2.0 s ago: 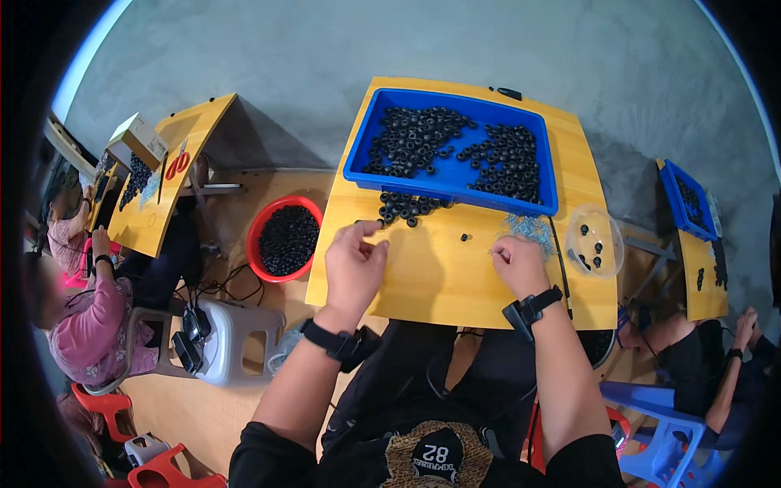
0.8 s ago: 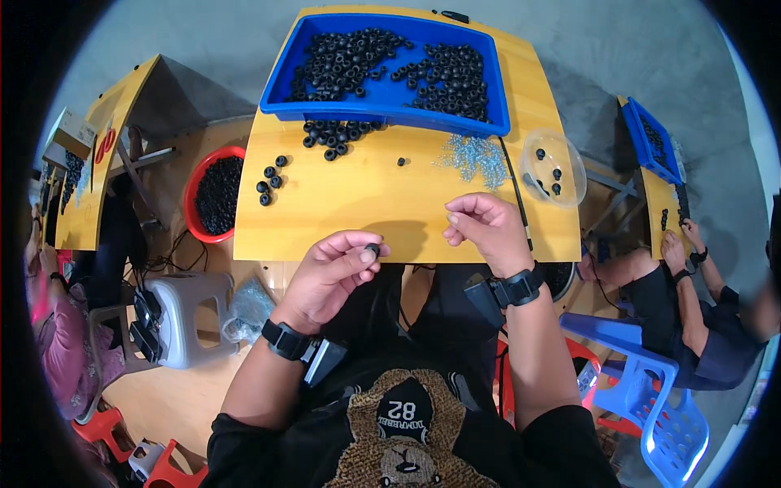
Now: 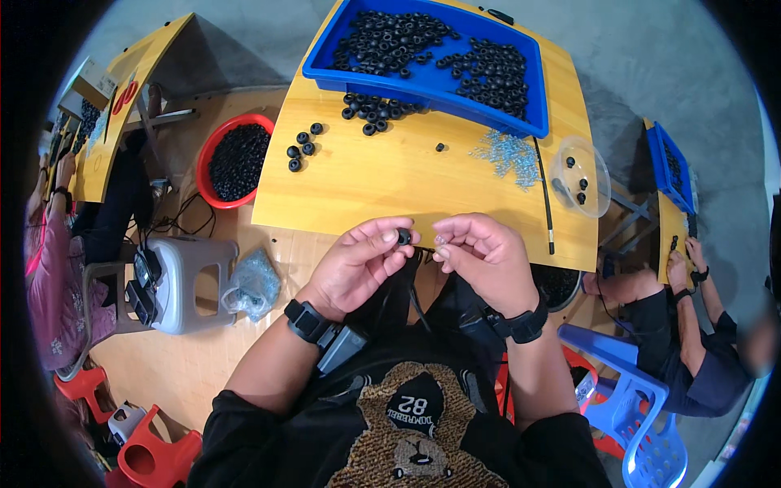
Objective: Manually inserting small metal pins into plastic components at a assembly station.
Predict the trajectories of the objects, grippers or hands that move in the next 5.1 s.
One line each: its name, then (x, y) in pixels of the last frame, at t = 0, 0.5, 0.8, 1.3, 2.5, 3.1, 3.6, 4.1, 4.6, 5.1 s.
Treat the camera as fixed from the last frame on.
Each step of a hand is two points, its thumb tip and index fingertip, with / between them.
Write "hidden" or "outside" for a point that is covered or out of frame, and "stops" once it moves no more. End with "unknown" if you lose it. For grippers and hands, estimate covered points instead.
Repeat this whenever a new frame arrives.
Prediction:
black plastic ball housing: (404, 235) (403, 247) (404, 247) (398, 239) (391, 252) (376, 201) (373, 201) (386, 206) (420, 253) (424, 259)
small metal spring: (438, 242) (420, 254) (411, 255) hidden hidden (377, 201) (374, 201) (387, 206) (422, 253) hidden
small black plastic plunger: (441, 148) (441, 148) (441, 148) (441, 148) (441, 148) (441, 148) (440, 150) (464, 188) (450, 261) (437, 264)
left hand: (388, 235)/(407, 223) (388, 250)/(406, 234) (388, 250)/(404, 233) (382, 242)/(398, 231) (376, 250)/(391, 240) (358, 202)/(376, 189) (357, 201)/(373, 188) (367, 208)/(384, 193) (403, 255)/(421, 241) (406, 259)/(422, 246)
right hand: (441, 252)/(435, 226) (436, 262)/(425, 251) (423, 259)/(410, 245) (402, 252)/(384, 232) (409, 271)/(400, 255) (453, 184)/(451, 171) (439, 160)/(445, 152) (457, 196)/(460, 195) (453, 266)/(444, 246) (441, 270)/(439, 254)

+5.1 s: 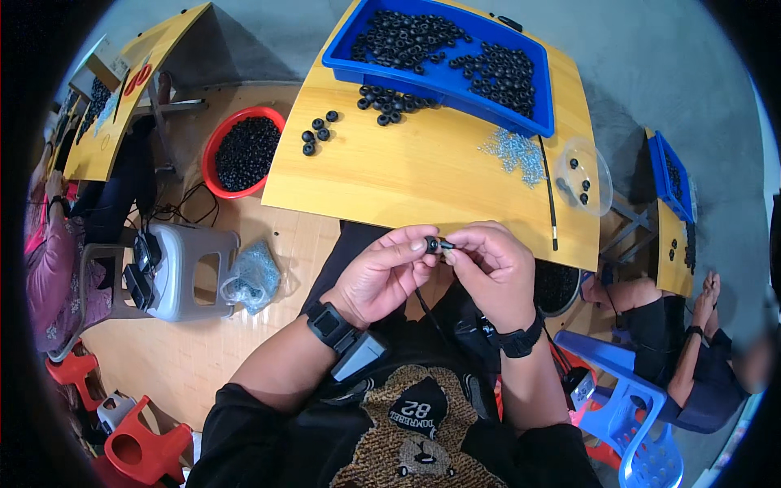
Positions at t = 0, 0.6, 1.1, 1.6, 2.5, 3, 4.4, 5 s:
black plastic ball housing: (432, 245) (424, 259) (431, 287) (431, 284) (429, 276) (428, 272) (430, 279) (426, 271)
small black plastic plunger: (447, 245) (483, 263) (453, 301) (440, 297) (431, 282) (435, 282) (431, 293) (427, 283)
left hand: (414, 244)/(430, 232) (406, 261)/(423, 246) (413, 287)/(430, 273) (414, 284)/(429, 269) unknown
right hand: (449, 255)/(447, 239) (485, 269)/(487, 253) (453, 302)/(456, 290) (447, 298)/(447, 289) (438, 287)/(439, 277) (438, 286)/(440, 276) (439, 294)/(440, 285) (438, 288)/(438, 279)

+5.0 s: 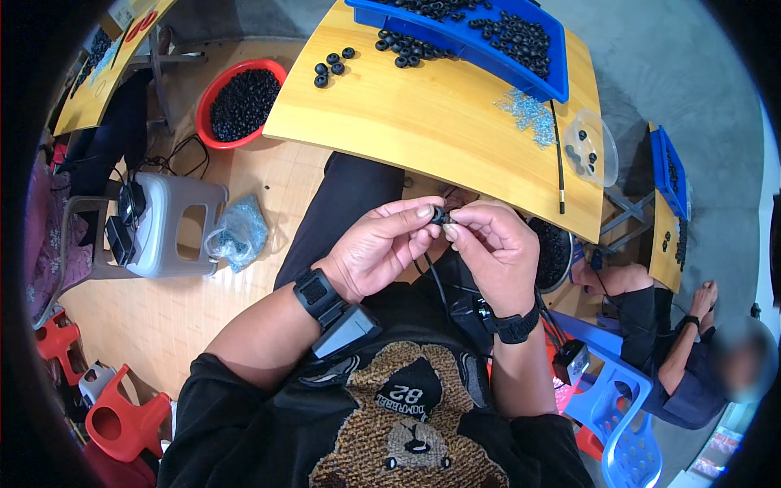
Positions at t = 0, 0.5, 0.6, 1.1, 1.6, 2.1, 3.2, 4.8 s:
left hand: (419, 209)/(438, 202) (421, 212)/(439, 201) (422, 210)/(438, 200) (427, 213)/(442, 201) (425, 218)/(441, 205) (428, 213)/(442, 199) (424, 215)/(415, 187) (421, 235)/(430, 203)
right hand: (452, 231)/(453, 220) (453, 225)/(455, 216) (454, 224)/(456, 216) (457, 230)/(462, 219) (455, 234)/(460, 222) (447, 232)/(454, 222) (440, 244)/(424, 207) (424, 260)/(417, 233)

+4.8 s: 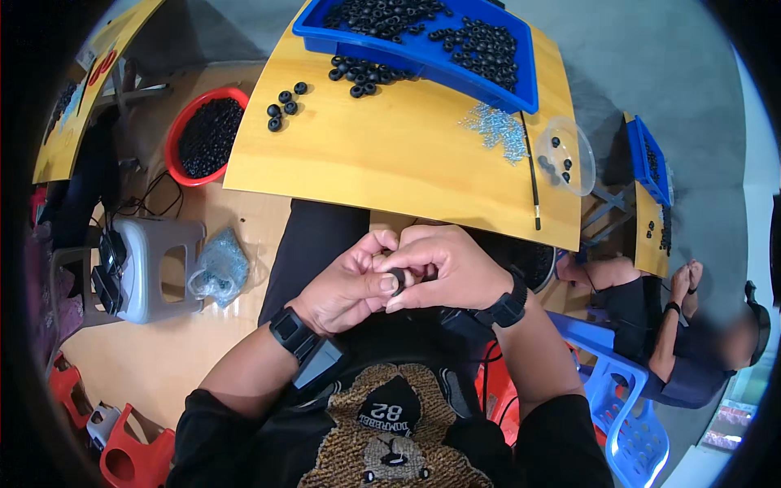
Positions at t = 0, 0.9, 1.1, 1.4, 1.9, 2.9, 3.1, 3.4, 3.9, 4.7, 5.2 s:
black plastic ball housing: (395, 281) (386, 283) (385, 284) (379, 279) (389, 256) (408, 210) (418, 215) (530, 171) (568, 166) stops
left hand: (390, 283)/(397, 247) (376, 273)/(392, 247) (375, 278)/(393, 245) (368, 279)/(385, 245) (388, 256)/(386, 229) (392, 206)/(404, 195) (400, 208)/(412, 201) (385, 213)/(396, 208) (367, 187)/(373, 182) (332, 145)/(331, 142) (348, 112)/(344, 96)
right hand: (395, 307)/(386, 281) (389, 304)/(398, 284) (383, 305)/(382, 283) (372, 296)/(368, 276) (384, 273)/(373, 248) (401, 233)/(394, 211) (410, 234)/(404, 206) (511, 182)/(514, 174) (484, 199)/(485, 188) (463, 134)/(460, 133) (467, 175)/(469, 178)

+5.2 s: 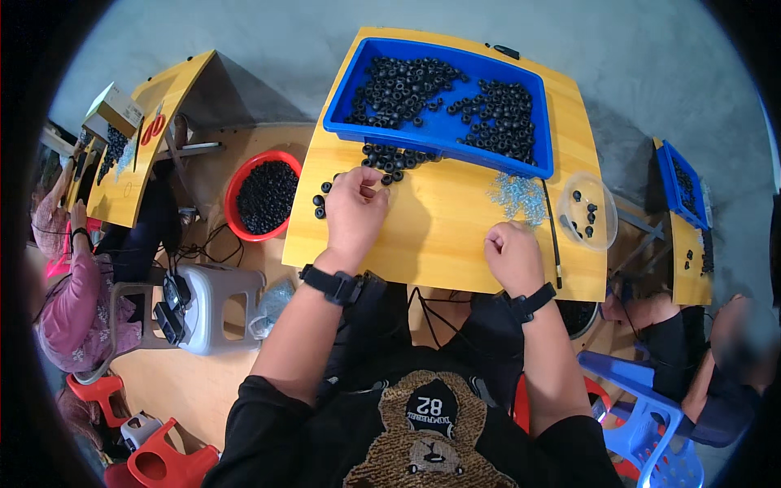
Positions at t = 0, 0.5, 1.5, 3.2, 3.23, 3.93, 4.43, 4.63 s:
black plastic ball housing: (387, 179) (386, 185) (419, 281) (417, 285) (416, 285) (412, 290) (406, 285) (393, 265)
small metal spring: hidden hidden (479, 273) (421, 291) (421, 290) (412, 287) (406, 284) (393, 266)
left hand: (381, 195)/(375, 181) (391, 193)/(383, 182) (404, 278)/(425, 269) (407, 282)/(421, 277) (406, 281)/(420, 276) (399, 287)/(412, 281) (392, 283)/(404, 276) (380, 263)/(390, 257)
right hand: (491, 243)/(493, 245) (493, 257)/(496, 257) (480, 279)/(483, 275) (434, 301)/(423, 280) (436, 301)/(425, 280) (424, 317)/(417, 296) (457, 295)/(453, 278) (489, 262)/(488, 249)

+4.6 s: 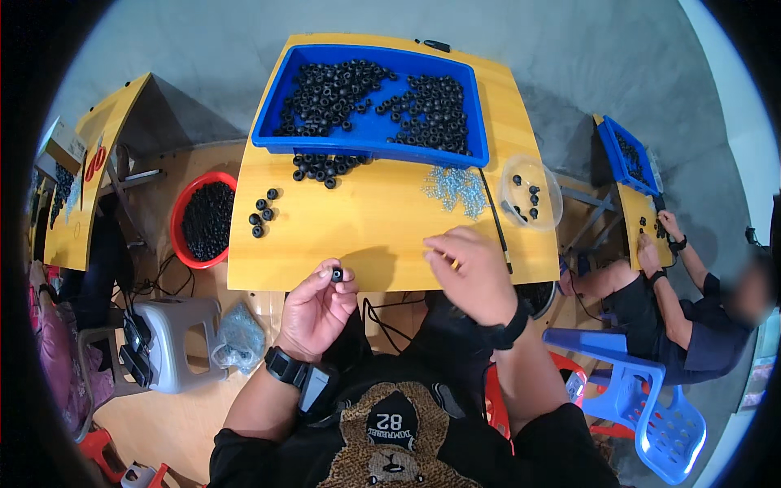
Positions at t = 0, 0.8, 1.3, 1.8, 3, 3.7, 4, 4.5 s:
black plastic ball housing: (336, 274) (314, 235) (314, 238) (315, 239) (308, 215) (392, 207) (407, 210) (408, 214)
small metal spring: (337, 274) (314, 236) (314, 239) (316, 240) (309, 215) (394, 207) (409, 210) (410, 215)
left hand: (323, 274)/(332, 266) (300, 237)/(307, 225) (300, 239)/(306, 228) (301, 238)/(311, 226) (292, 214)/(304, 199) (380, 201)/(396, 200) (397, 202)/(412, 203) (400, 206)/(413, 207)
right hand: (433, 257)/(430, 245) (410, 249)/(407, 221) (460, 165)/(455, 146) (405, 152)/(379, 161) (563, 229)/(540, 203) (397, 116)/(393, 108) (403, 126)/(399, 118) (374, 106)/(377, 104)

